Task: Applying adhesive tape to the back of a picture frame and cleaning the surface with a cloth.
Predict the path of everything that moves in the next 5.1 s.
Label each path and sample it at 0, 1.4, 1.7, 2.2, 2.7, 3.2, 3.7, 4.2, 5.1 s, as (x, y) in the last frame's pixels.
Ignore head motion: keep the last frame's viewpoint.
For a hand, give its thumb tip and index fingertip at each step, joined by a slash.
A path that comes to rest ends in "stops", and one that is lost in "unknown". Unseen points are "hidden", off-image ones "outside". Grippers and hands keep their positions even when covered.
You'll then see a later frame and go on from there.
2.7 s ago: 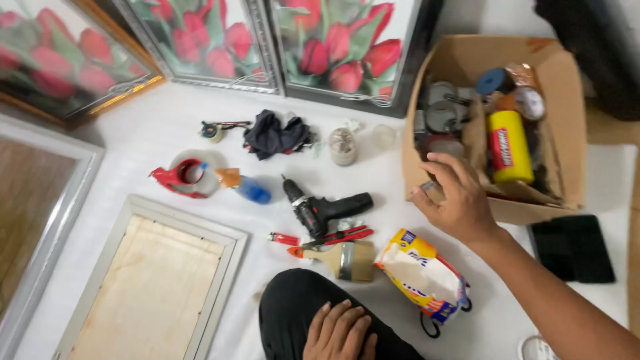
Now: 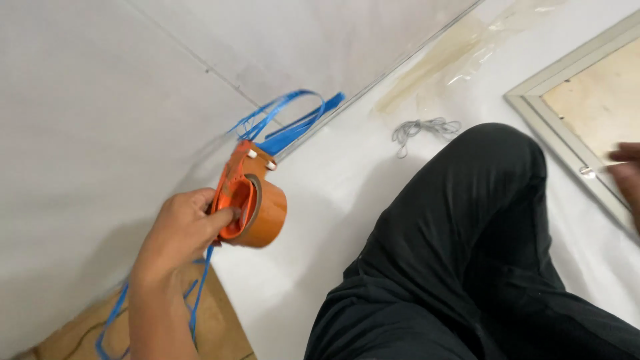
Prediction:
orange tape dispenser with brown tape: (248, 198) (530, 311) (557, 316) outside outside (638, 223) (621, 204) (589, 196) (568, 199)
blue plastic strap: (285, 125) (391, 149) (306, 143) (339, 122) stops
left hand: (229, 215)/(237, 210) (407, 123)/(416, 135) (319, 160)/(291, 172) (628, 180)/(597, 200) (626, 196)/(603, 202) (619, 186)/(604, 191) (537, 121)/(531, 126) (483, 116)/(477, 119) (476, 122)/(470, 108)
right hand: (623, 166)/(620, 149) (548, 300)/(523, 265) (581, 314)/(542, 289) outside (633, 257)/outside (621, 245)/outside (609, 228)/outside (586, 219)/(594, 194) (568, 222)/(567, 194)

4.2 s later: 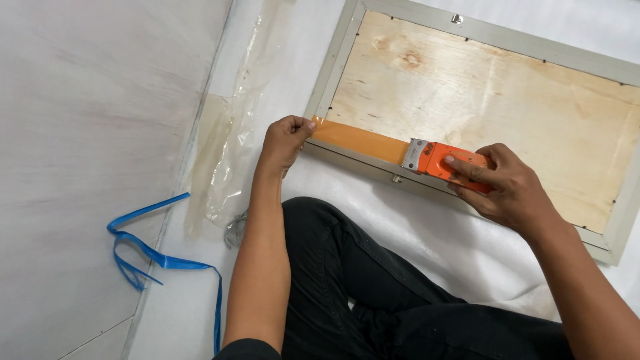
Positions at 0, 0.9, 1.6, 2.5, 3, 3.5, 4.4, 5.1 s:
orange tape dispenser with brown tape: (446, 164) (437, 166) (429, 166) (429, 168) stops
left hand: (315, 125)/(314, 129) (316, 132)/(305, 117) (314, 132)/(301, 117) stops
right hand: (455, 188)/(448, 162) (448, 190)/(434, 162) (438, 187)/(429, 164) (436, 190)/(426, 167) (436, 190)/(425, 167) (435, 190)/(425, 169) stops

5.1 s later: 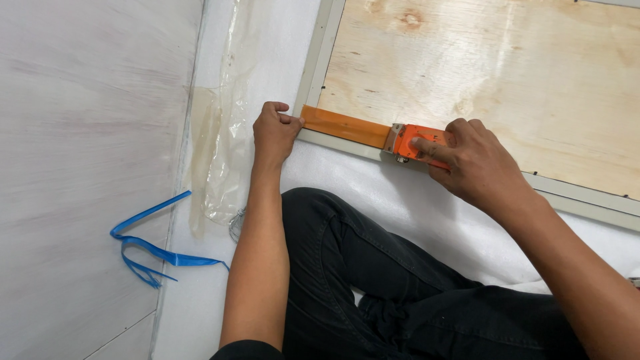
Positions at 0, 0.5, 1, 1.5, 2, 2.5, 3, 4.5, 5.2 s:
left hand: (300, 122)/(286, 110) (300, 122)/(286, 110) (299, 122)/(286, 111) (299, 122)/(285, 112) (299, 121)/(285, 112) (299, 120)/(285, 110) (294, 113)/(268, 100) (302, 99)/(294, 98) (300, 117)/(293, 98)

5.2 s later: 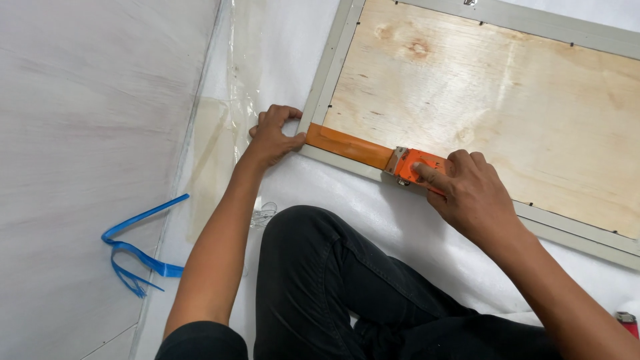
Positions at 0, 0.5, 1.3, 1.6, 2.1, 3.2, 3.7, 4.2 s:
gray picture frame with plywood backing: (490, 114) (490, 114) (490, 114) (521, 117) (515, 112) (495, 99) (487, 103) (484, 115)
left hand: (307, 136)/(301, 117) (343, 171)/(320, 123) (393, 218)/(376, 145) (335, 122)/(320, 115) (334, 99)/(313, 103) (336, 120)/(285, 94) (342, 151)/(313, 106) (372, 198)/(358, 132)
right hand: (434, 189)/(416, 165) (431, 186)/(413, 163) (430, 195)/(421, 165) (637, 149)/outside outside (619, 175)/outside (622, 182)/outside (507, 168)/(531, 126)

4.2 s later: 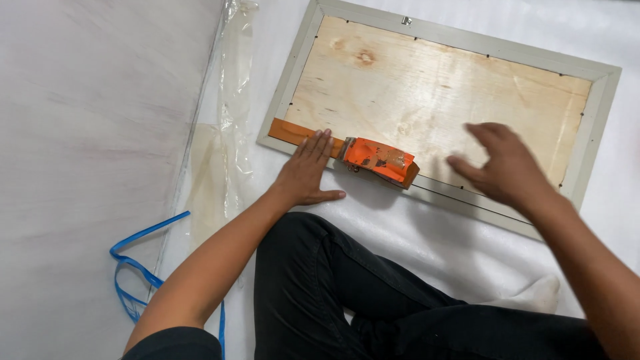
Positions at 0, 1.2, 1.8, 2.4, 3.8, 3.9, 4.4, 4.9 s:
orange tape dispenser with brown tape: (379, 161) (594, 249) (617, 263) (611, 259) (623, 265) (623, 265) (631, 263) (629, 260)
left hand: (344, 194)/(330, 137) (343, 212)/(342, 146) (341, 208)/(339, 145) (342, 207)/(342, 143) (340, 208)/(340, 145) (341, 207)/(342, 144) (466, 244)/(447, 176) (578, 293)/(562, 219)
right hand: (449, 161)/(467, 128) (615, 279)/(593, 243) (633, 286)/(608, 251) (626, 283)/(601, 246) (637, 285)/(609, 251) (637, 285)/(609, 251) outside/(616, 251) outside/(617, 248)

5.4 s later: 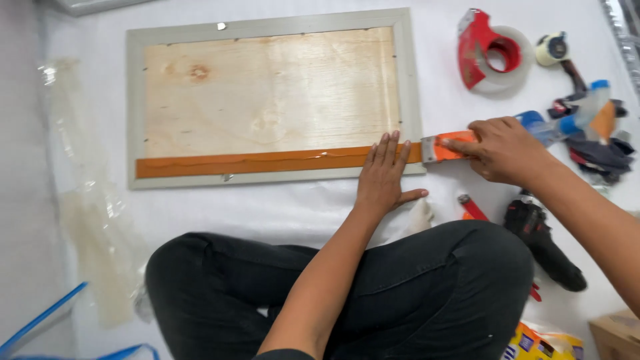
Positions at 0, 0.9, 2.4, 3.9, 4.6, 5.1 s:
orange tape dispenser with brown tape: (452, 147) (487, 145) stops
red utility knife: (535, 291) (504, 253) (444, 169) (448, 174) (447, 183) (451, 167)
left hand: (428, 193)/(405, 140) (439, 200)/(402, 151) (437, 193)/(426, 148) (440, 189)/(430, 144) (438, 187)/(430, 142) (439, 186)/(417, 136)
right hand: (474, 159)/(443, 141) (497, 271)/(509, 264) (446, 184)/(450, 192) (451, 178)/(454, 180) (445, 193)/(451, 196) (455, 180)/(455, 183)

